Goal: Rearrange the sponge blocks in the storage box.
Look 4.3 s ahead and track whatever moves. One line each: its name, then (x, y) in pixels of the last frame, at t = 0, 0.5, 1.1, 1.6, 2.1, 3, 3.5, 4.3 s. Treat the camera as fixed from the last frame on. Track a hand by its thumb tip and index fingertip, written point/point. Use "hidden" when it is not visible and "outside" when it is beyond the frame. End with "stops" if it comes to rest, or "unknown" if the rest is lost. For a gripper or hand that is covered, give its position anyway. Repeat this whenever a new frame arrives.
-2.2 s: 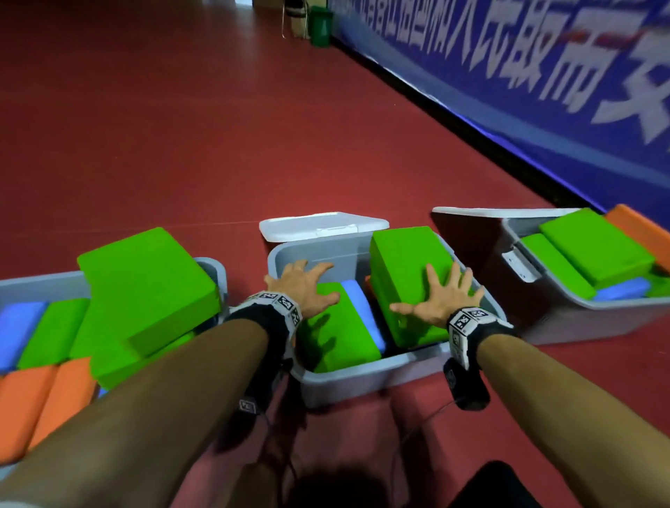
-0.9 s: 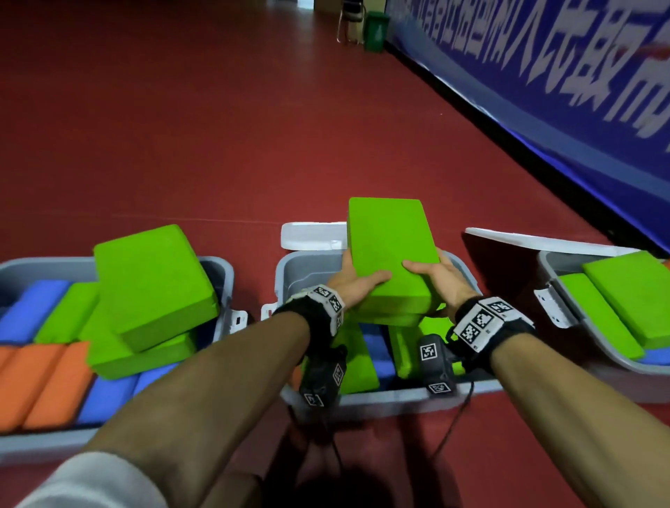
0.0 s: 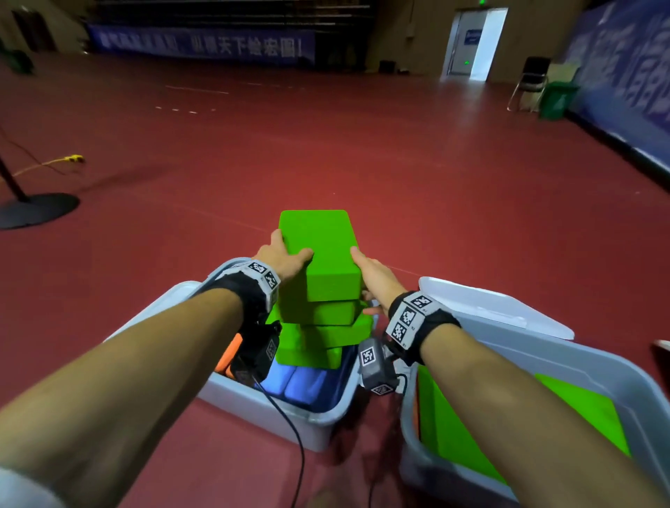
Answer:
green foam block: (318, 311) (365, 299) stops
green foam block: (450, 429) (450, 429) (450, 429) (461, 396) (463, 403) (562, 373) (599, 401) (599, 398)
orange foam block: (420, 416) (420, 416) (420, 416) (420, 416) (420, 416) (420, 416) (420, 416) (440, 396)
left hand: (311, 248)/(277, 233) (455, 338)/(449, 305) (461, 379)/(454, 341) (446, 397)/(437, 353) (444, 401)/(438, 349) (505, 396)/(488, 336) (557, 436)/(550, 368) (434, 387)/(436, 338)
right hand: (353, 247)/(355, 261) (475, 387)/(496, 373) (506, 408)/(534, 388) (473, 390)/(487, 364) (468, 379)/(461, 353) (585, 362)/(626, 379) (612, 432)/(628, 399) (438, 384)/(447, 355)

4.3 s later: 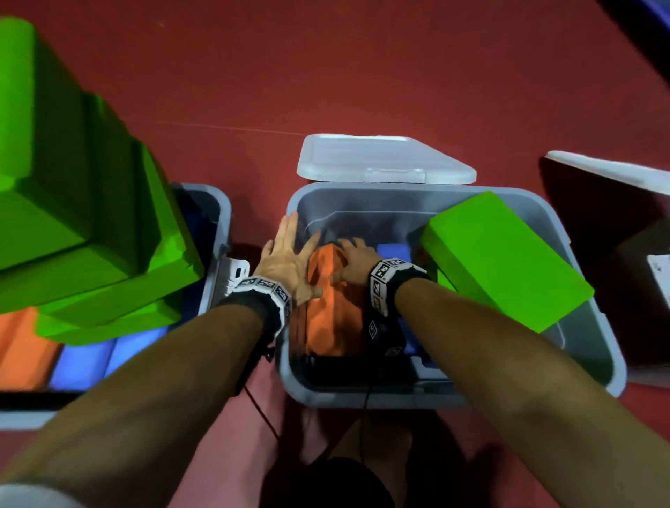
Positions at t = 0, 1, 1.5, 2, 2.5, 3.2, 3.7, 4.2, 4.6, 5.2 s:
green foam block: (502, 260) (502, 260) (502, 260) (502, 260) (502, 260) (508, 235) (415, 233) (400, 273) (382, 305) (348, 323)
orange foam block: (331, 302) (346, 296) (352, 291) (334, 255) (338, 260) (356, 287) (333, 254) stops
left hand: (322, 293)/(317, 229) (333, 285)/(316, 230) (333, 290)/(317, 237) (333, 284)/(325, 238) (326, 278)/(329, 238) (403, 258)/(384, 211) (412, 173)/(373, 142) (407, 214)/(373, 194) (389, 238)/(364, 214) (354, 322)/(340, 240)
right hand: (330, 281)/(339, 240) (348, 264)/(352, 237) (342, 273)/(357, 262) (329, 248)/(353, 232) (387, 232)/(401, 207) (478, 272)/(514, 216) (432, 284)/(435, 217) (406, 187)/(407, 205) (393, 223)/(385, 257) (351, 296)/(345, 291)

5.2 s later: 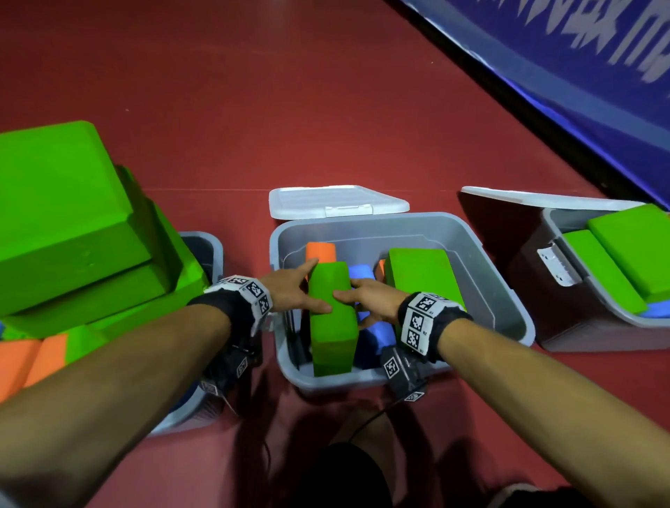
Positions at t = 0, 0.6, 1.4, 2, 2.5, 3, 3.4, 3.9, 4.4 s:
green foam block: (333, 314) (328, 327) (326, 326) (326, 329) (329, 332) (331, 334) stops
left hand: (337, 311)/(317, 258) (317, 339)/(318, 278) (327, 311)/(304, 278) (326, 326)/(305, 276) (322, 328)/(306, 286) (324, 331)/(307, 281) (322, 335)/(312, 282) (330, 322)/(311, 283) (340, 318)/(323, 280)
right hand: (331, 295)/(326, 294) (331, 318)/(332, 308) (319, 282)/(317, 292) (322, 286)/(332, 291) (326, 300)/(327, 292) (325, 289)/(324, 276) (333, 318)/(335, 318) (331, 314)/(327, 315) (393, 301)/(431, 265)

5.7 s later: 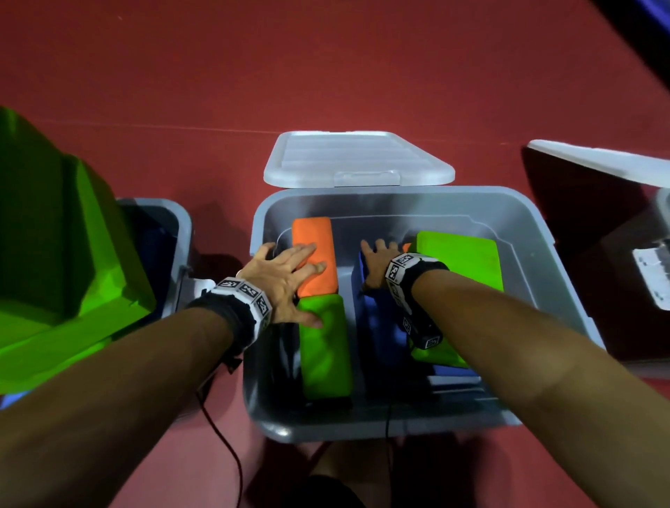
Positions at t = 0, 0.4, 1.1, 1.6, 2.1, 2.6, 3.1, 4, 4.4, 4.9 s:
green foam block: (461, 274) (461, 274) (461, 274) (461, 274) (461, 274) (450, 299) (429, 310) (421, 340) (404, 343) (377, 353)
blue foam block: (381, 309) (381, 318) (366, 304) (353, 260) (368, 257) stops
left hand: (323, 322)/(324, 260) (324, 322)/(324, 260) (324, 325)/(324, 263) (325, 320)/(325, 259) (333, 327)/(348, 260) (358, 335)/(375, 264) (362, 335)/(374, 267) (357, 338)/(364, 269) (344, 340)/(356, 271) (344, 338)/(355, 267)
right hand: (360, 289)/(366, 242) (351, 279)/(362, 251) (339, 276)/(370, 271) (342, 253)/(365, 235) (372, 258)/(388, 233) (446, 286)/(513, 262) (446, 267)/(505, 239) (435, 286)/(466, 280) (413, 350)/(410, 324) (368, 376)/(397, 309)

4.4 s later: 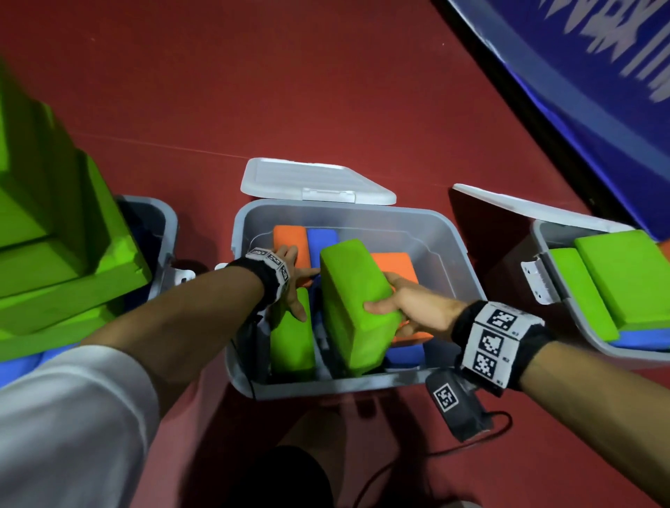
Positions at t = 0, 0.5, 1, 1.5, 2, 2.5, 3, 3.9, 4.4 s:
green foam block: (358, 304) (335, 329) (344, 329) stops
orange foam block: (400, 285) (400, 285) (400, 285) (400, 285) (396, 292) (399, 306) (392, 250) (358, 258) (359, 260)
left hand: (308, 320)/(318, 267) (308, 320)/(318, 265) (318, 320)/(325, 265) (349, 315)/(350, 261) (345, 316)/(351, 264) (334, 315)/(345, 263) (333, 313)/(341, 260) (335, 312)/(336, 256) (335, 313)/(354, 259)
right hand: (364, 312)/(362, 295) (328, 348)/(351, 298) (359, 346)/(354, 296) (389, 308)/(393, 268) (374, 291)/(376, 243) (380, 291)/(389, 260) (390, 242)/(406, 200) (357, 269)/(364, 242) (380, 263)/(390, 242)

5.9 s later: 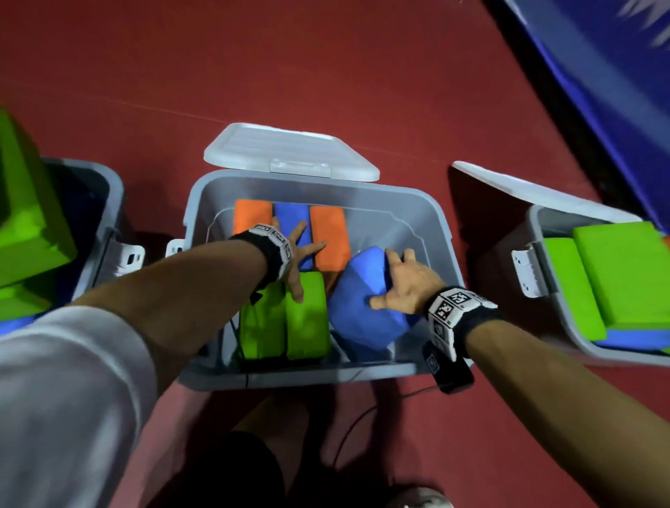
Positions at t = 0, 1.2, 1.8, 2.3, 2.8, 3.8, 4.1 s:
blue foam block: (366, 299) (344, 316) (343, 305) stops
left hand: (300, 303)/(322, 242) (297, 310)/(327, 253) (313, 299)/(316, 251) (263, 247)/(244, 183) outside outside outside
right hand: (370, 304)/(387, 249) (340, 330)/(365, 276) (367, 312)/(381, 264) (316, 237)/(317, 176) (27, 154)/outside outside outside

